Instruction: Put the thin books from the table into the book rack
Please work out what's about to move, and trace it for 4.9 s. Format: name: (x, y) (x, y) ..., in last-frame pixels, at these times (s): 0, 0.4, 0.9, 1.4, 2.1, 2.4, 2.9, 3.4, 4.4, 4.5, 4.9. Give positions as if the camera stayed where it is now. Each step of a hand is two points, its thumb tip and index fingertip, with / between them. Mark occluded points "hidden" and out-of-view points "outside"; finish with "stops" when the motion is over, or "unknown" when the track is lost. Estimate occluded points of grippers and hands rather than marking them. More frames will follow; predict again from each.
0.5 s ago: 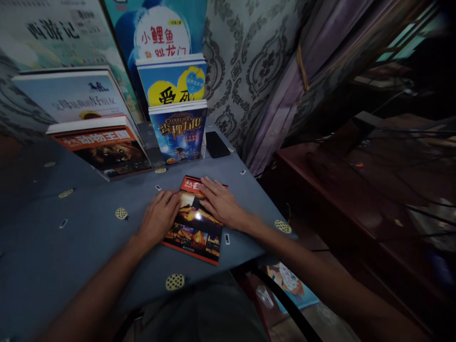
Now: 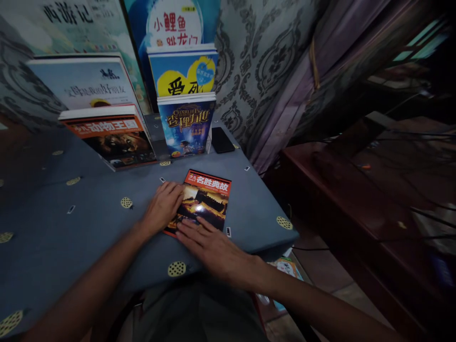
thin black book with red title band and Great Wall photo: (200, 209) (200, 209) (200, 212) (204, 211) (198, 201) (202, 201) (206, 196) (212, 174) (215, 197) stops
left hand: (183, 194)/(186, 191) (182, 193)/(187, 191) (181, 195)/(187, 191) (186, 197)/(194, 189) (210, 223)/(203, 195) (209, 227)/(205, 201) (190, 219)/(203, 210) (201, 188)/(198, 199) (212, 182)/(196, 193) (212, 183)/(197, 194) (212, 189)/(207, 193)
right hand: (192, 252)/(173, 236) (176, 251)/(151, 248) (216, 210)/(206, 195) (224, 200)/(219, 189) (206, 188)/(200, 178) (216, 182)/(208, 174) (232, 161)/(218, 163) (232, 159)/(221, 163) (225, 166)/(204, 173) stops

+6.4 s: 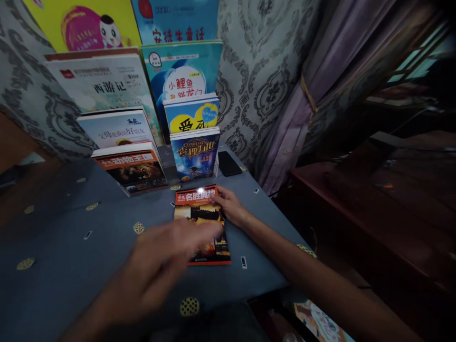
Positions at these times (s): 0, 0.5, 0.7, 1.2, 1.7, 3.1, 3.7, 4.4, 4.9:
thin black book with red title band and Great Wall photo: (201, 225) (198, 226) (198, 226) (201, 227) (197, 238) (168, 232) stops
right hand: (207, 194)/(206, 191) (208, 197)/(207, 192) (208, 197)/(207, 192) (216, 183)/(206, 193) (210, 200)/(203, 188) (214, 200)/(206, 193) (213, 206)/(202, 201) (189, 206)/(181, 202) (189, 209)/(181, 202)

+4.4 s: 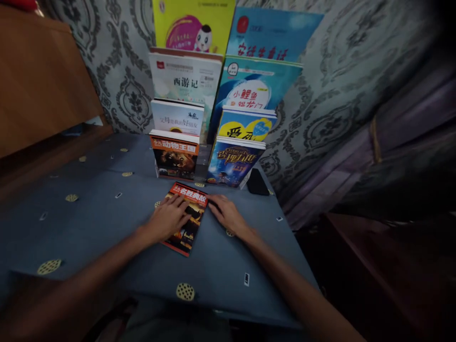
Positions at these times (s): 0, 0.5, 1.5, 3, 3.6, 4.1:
thin black book with red title band and Great Wall photo: (183, 218) (183, 218) (178, 215) (183, 197) (183, 221) (182, 196)
left hand: (188, 216)/(190, 205) (181, 255)/(186, 238) (176, 246)/(185, 237) (165, 204)/(170, 196) (164, 210)/(168, 220) (163, 198)/(167, 194)
right hand: (209, 204)/(202, 198) (208, 207)/(202, 198) (186, 260)/(175, 255) (212, 213)/(205, 208) (217, 217)/(207, 212) (206, 214)/(199, 208)

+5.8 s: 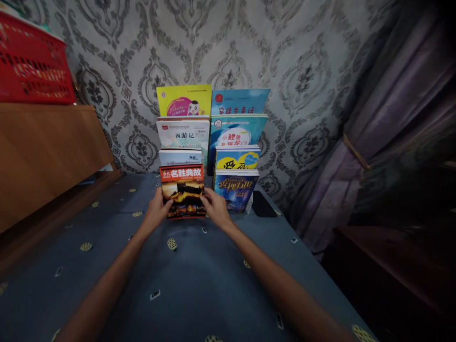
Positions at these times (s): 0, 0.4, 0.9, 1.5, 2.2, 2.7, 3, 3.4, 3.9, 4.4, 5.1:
thin black book with red title band and Great Wall photo: (184, 192) (181, 180) (182, 182) (184, 185) (183, 186) (182, 187) (183, 189) stops
right hand: (201, 197)/(197, 190) (200, 186)/(197, 180) (201, 188)/(197, 183) (201, 192)/(200, 189) (201, 196)/(201, 194) (201, 197)/(201, 195) (202, 199)/(201, 196) (201, 198)/(201, 198) (204, 185)/(199, 170) (199, 181)/(196, 179) (198, 180)/(197, 181)

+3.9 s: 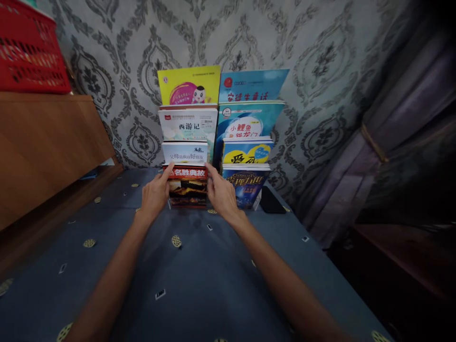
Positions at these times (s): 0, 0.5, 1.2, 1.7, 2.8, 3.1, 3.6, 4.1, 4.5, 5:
left hand: (166, 183)/(171, 163) (166, 183)/(172, 163) (166, 182)/(172, 164) (165, 180)/(172, 165) (170, 179)/(169, 163) (169, 178)/(169, 169) (167, 179)/(169, 169) (167, 182)/(168, 175) stops
right hand: (210, 180)/(204, 164) (205, 176)/(201, 174) (204, 175)/(202, 175) (201, 174)/(201, 176) (204, 170)/(206, 182) (204, 170)/(207, 182) (204, 170)/(205, 181) (205, 190)/(207, 191) (206, 193)/(205, 195) (206, 194)/(205, 195)

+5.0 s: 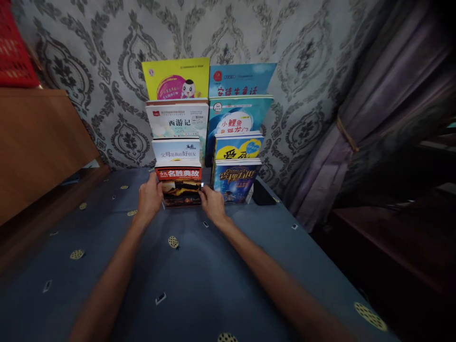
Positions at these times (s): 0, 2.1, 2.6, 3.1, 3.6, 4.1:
left hand: (159, 183)/(161, 177) (164, 186)/(159, 176) (169, 179)/(163, 169) (158, 178)/(157, 165) (146, 185)/(155, 176) (157, 188)/(166, 183)
right hand: (200, 192)/(199, 193) (205, 190)/(198, 179) (204, 188)/(197, 174) (199, 189)/(196, 177) (196, 197)/(200, 188) (194, 200)/(201, 188)

